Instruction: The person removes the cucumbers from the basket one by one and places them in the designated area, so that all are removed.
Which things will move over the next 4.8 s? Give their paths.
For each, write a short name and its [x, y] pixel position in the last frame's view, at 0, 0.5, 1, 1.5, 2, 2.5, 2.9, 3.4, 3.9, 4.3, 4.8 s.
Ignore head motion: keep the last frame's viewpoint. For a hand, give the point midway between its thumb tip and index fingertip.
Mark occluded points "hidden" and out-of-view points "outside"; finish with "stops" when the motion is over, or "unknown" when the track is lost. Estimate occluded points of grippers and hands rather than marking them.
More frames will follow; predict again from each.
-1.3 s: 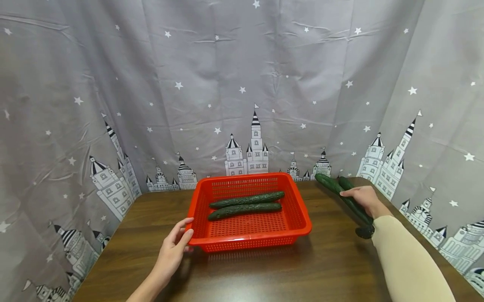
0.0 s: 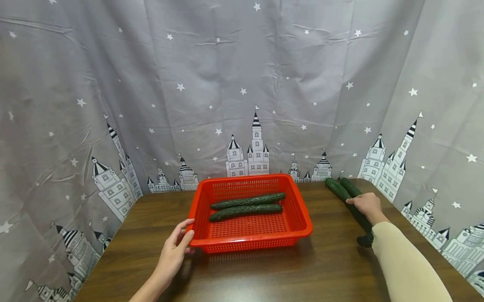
right hand: [340, 201] [342, 201] [339, 194] [325, 179] [309, 167] [292, 161] [276, 161] [258, 165] [248, 174] [242, 181] [239, 191]

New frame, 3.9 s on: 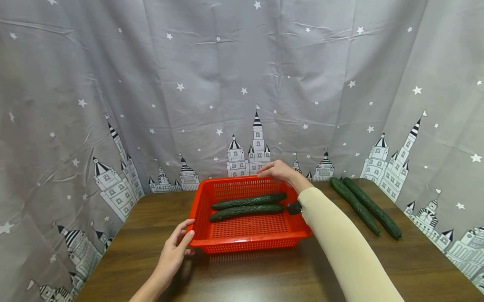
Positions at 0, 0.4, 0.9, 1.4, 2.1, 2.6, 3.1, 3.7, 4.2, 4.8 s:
right hand: [248, 174] [243, 181] [239, 192] [239, 201] [243, 207] [244, 210] [245, 211] stops

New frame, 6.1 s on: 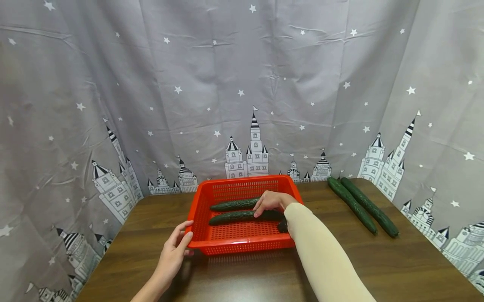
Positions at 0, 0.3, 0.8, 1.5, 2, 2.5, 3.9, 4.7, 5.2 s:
green cucumber: [246, 216] [246, 214] [248, 204] [251, 188] [259, 179] [273, 172] [328, 179] [339, 200] [338, 205]
right hand: [245, 213] [244, 210] [245, 201] [247, 187] [256, 179] [269, 171] [319, 180] [328, 200] [332, 208]

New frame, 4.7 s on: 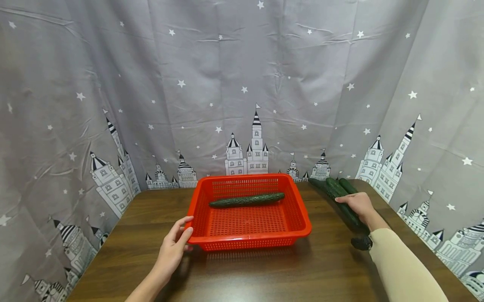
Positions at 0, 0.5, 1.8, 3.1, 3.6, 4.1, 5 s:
right hand: [327, 200] [331, 207] [317, 190] [271, 173] [258, 176] [249, 182] [247, 194]

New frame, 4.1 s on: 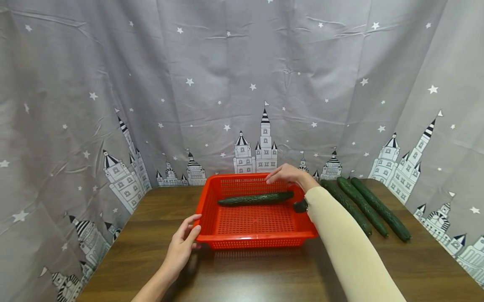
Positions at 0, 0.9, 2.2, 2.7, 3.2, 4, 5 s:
right hand: [257, 181] [255, 193] [255, 199] [257, 201] [256, 199] [254, 202] [251, 200]

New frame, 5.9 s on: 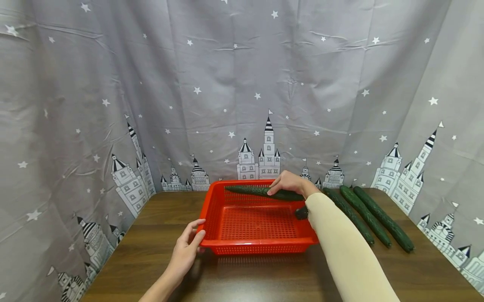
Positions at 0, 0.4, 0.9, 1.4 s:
green cucumber: [265, 192] [276, 183] [296, 178] [321, 181]
right hand: [259, 191] [270, 183] [286, 179] [307, 181]

